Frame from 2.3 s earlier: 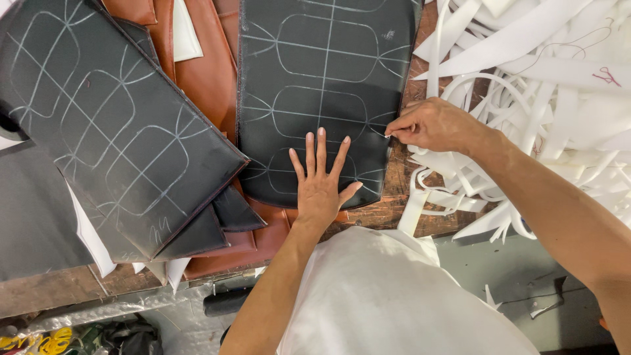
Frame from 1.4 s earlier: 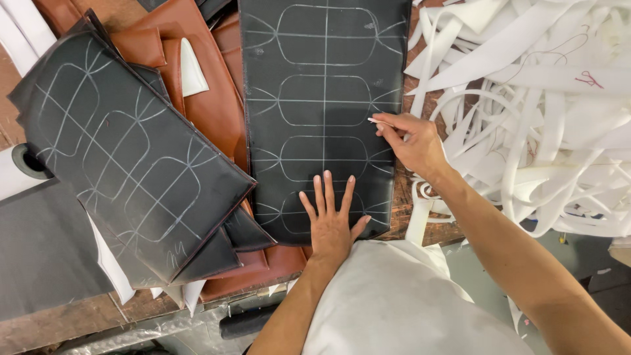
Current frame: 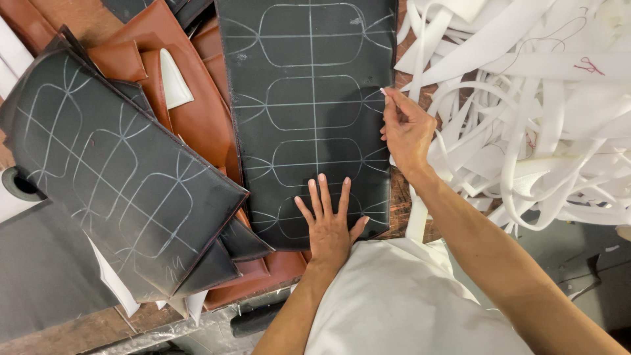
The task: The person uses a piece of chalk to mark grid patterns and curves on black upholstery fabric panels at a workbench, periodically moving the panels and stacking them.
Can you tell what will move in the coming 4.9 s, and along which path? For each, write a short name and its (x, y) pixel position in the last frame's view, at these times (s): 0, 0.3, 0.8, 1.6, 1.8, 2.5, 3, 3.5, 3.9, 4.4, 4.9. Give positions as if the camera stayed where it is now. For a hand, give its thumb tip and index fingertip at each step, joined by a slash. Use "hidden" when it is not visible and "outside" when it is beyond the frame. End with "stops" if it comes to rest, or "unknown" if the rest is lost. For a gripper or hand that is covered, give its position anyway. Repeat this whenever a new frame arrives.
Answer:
white chalk stick: (384, 92) (390, 89) (361, 85) (364, 97) (365, 102) (383, 114) (395, 107) (398, 120) (431, 105) (406, 135) (380, 168)
black chalk-marked upholstery panel: (313, 108) (313, 108) (313, 108) (313, 108) (313, 108) (313, 108) (313, 108) (343, 114) (303, 223) (311, 76) (343, 115)
right hand: (387, 101)/(384, 89) (394, 99)/(393, 88) (369, 89)/(365, 80) (372, 96)/(366, 92) (373, 101)/(367, 98) (395, 114)/(384, 110) (407, 110)/(398, 101) (404, 140)/(396, 124) (436, 133)/(430, 115) (544, 146)/(546, 127) (376, 206)/(375, 174)

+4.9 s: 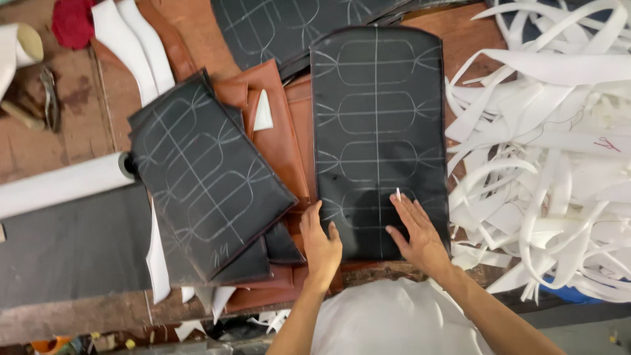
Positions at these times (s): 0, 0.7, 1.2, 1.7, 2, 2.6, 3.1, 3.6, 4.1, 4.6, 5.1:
white chalk stick: (398, 194) (379, 180) (321, 214) (324, 210) (329, 207) (334, 201) (335, 196) (316, 193) (319, 194) (329, 195) (334, 198)
black chalk-marked upholstery panel: (379, 143) (350, 147) stops
left hand: (332, 223)/(320, 200) (331, 242)/(315, 203) (330, 237)/(314, 192) (329, 236)/(313, 191) (330, 237)/(313, 192) (329, 237)/(312, 192) (329, 237)/(312, 193) (330, 240)/(308, 191) stops
right hand: (391, 227)/(394, 197) (379, 198)/(375, 183) (328, 222)/(324, 209) (330, 218)/(326, 206) (334, 214)/(332, 204) (339, 206)/(337, 197) (340, 202)/(339, 192) (326, 196)/(318, 189) (328, 197)/(321, 190) (338, 197)/(331, 192) (341, 199)/(336, 195)

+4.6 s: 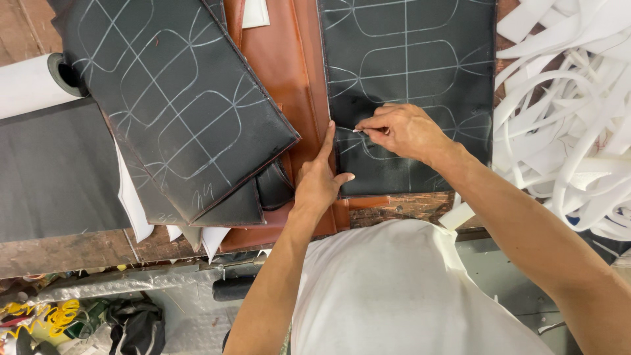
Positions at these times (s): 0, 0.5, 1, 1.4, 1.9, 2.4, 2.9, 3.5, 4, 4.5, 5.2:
white chalk stick: (356, 130) (362, 134) (377, 154) (444, 147) (449, 149) (458, 136) (486, 35) (486, 31) (513, 59) (445, 33) hidden
black chalk-marked upholstery panel: (407, 77) (407, 77) (407, 77) (430, 44) (431, 66) (417, 67) (415, 56) (417, 54) (253, 49) (202, 58) (202, 58)
pile of white foam strips: (567, 108) (567, 108) (567, 108) (567, 108) (567, 108) (567, 108) (567, 108) (567, 108) (567, 108) (567, 108) outside
left hand: (352, 181)/(328, 122) (351, 180)/(329, 120) (350, 178)/(328, 120) (357, 159)/(338, 134) (359, 144)/(336, 114) (344, 154)/(325, 130) (341, 147)/(326, 128) (368, 132)/(348, 125) (166, 138)/(111, 96) outside outside
right hand: (368, 134)/(359, 127) (372, 137)/(365, 130) (388, 160)/(381, 147) (450, 157)/(444, 144) (460, 159)/(450, 145) (470, 144)/(461, 130) (493, 43)/(489, 30) (496, 41)/(493, 31) (523, 62)/(516, 56) (462, 45)/(457, 28) (540, 37)/(543, 13)

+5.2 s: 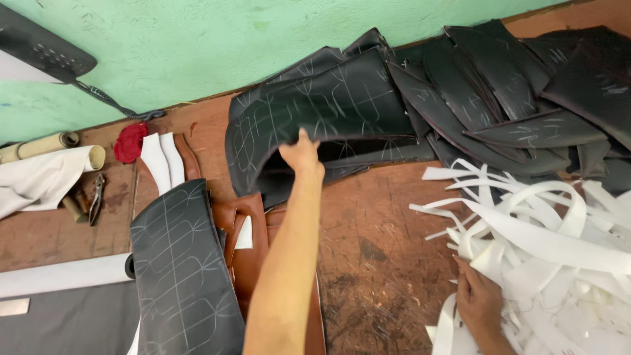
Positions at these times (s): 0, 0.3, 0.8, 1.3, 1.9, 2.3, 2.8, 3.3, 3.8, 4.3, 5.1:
white chalk stick: hidden hidden hidden (363, 332) (367, 303) (361, 297) (355, 303) (352, 315) (354, 322) (353, 327) (340, 338)
black chalk-marked upholstery panel: (320, 110) (320, 195) (369, 245) (391, 292) stops
pile of white foam strips: (542, 266) (544, 292) (531, 318) (524, 350) stops
left hand: (303, 131)/(294, 134) (257, 172)/(247, 155) (330, 305)/(325, 279) (345, 338)/(332, 294) (346, 340)/(334, 297) (344, 339)/(334, 298) (345, 340)/(334, 299) (345, 341)/(334, 299) (330, 332)/(336, 301) stops
right hand: (462, 273)/(457, 257) (456, 266)/(451, 253) (488, 271)/(483, 259) (371, 340)/(369, 324) (370, 306)/(367, 294) (367, 304)/(363, 292) (362, 307)/(357, 298) (360, 318)/(353, 310) (361, 323)/(355, 318) (359, 328)/(354, 323) (346, 340)/(341, 334)

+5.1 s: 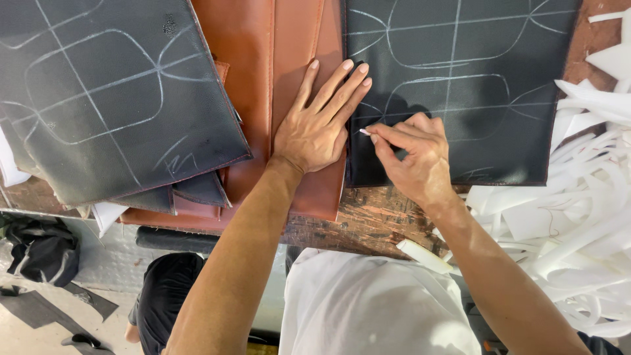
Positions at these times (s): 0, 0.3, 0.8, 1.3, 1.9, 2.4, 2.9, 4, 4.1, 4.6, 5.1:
white chalk stick: (366, 132) (379, 119) (355, 103) (368, 103) (383, 109) (379, 103) (385, 109) (396, 130) (398, 133) (436, 116) (497, 125)
black chalk-marked upholstery panel: (452, 79) (452, 79) (452, 79) (452, 79) (452, 79) (452, 79) (452, 79) (452, 79) (452, 79) (452, 79) (467, 83)
left hand: (341, 124)/(367, 77) (344, 124)/(364, 72) (359, 128)/(349, 66) (359, 127)/(351, 67) (362, 125)/(352, 68) (363, 127)/(355, 67) (361, 125)/(366, 72) (359, 125)/(365, 75) (360, 125)/(365, 75) (358, 127)/(374, 80) (361, 116)/(349, 59)
right hand: (374, 137)/(369, 128) (389, 123)/(383, 112) (367, 106)/(358, 97) (379, 106)/(372, 97) (394, 111)/(389, 106) (397, 107)/(388, 101) (399, 111)/(392, 107) (408, 131)/(403, 126) (412, 134)/(404, 130) (448, 124)/(445, 113) (500, 133)/(501, 116)

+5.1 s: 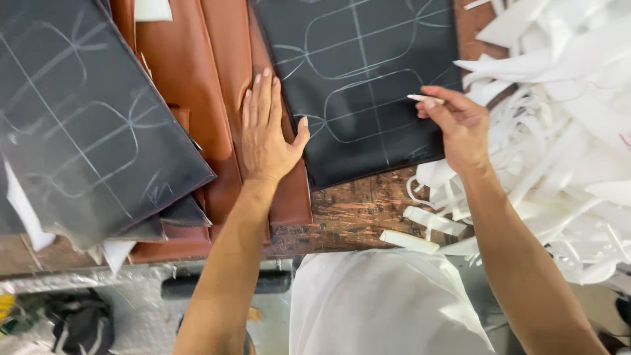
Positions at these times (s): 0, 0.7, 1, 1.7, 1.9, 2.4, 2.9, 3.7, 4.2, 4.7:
white chalk stick: (424, 99) (409, 117) (382, 121) (381, 106) (385, 102) (403, 92) (373, 85) (379, 106) (394, 115) (403, 115)
black chalk-marked upholstery panel: (365, 69) (364, 16) (334, 47) stops
left hand: (305, 122)/(275, 78) (372, 142)/(351, 79) (380, 156)/(360, 87) stops
right hand: (428, 105)/(425, 91) (413, 127)/(408, 112) (390, 128)/(384, 113) (390, 112)/(387, 100) (393, 108)/(391, 96) (407, 102)/(407, 90) (384, 90)/(378, 78) (391, 107)/(381, 102) (404, 116)/(394, 110) (412, 119)/(403, 110)

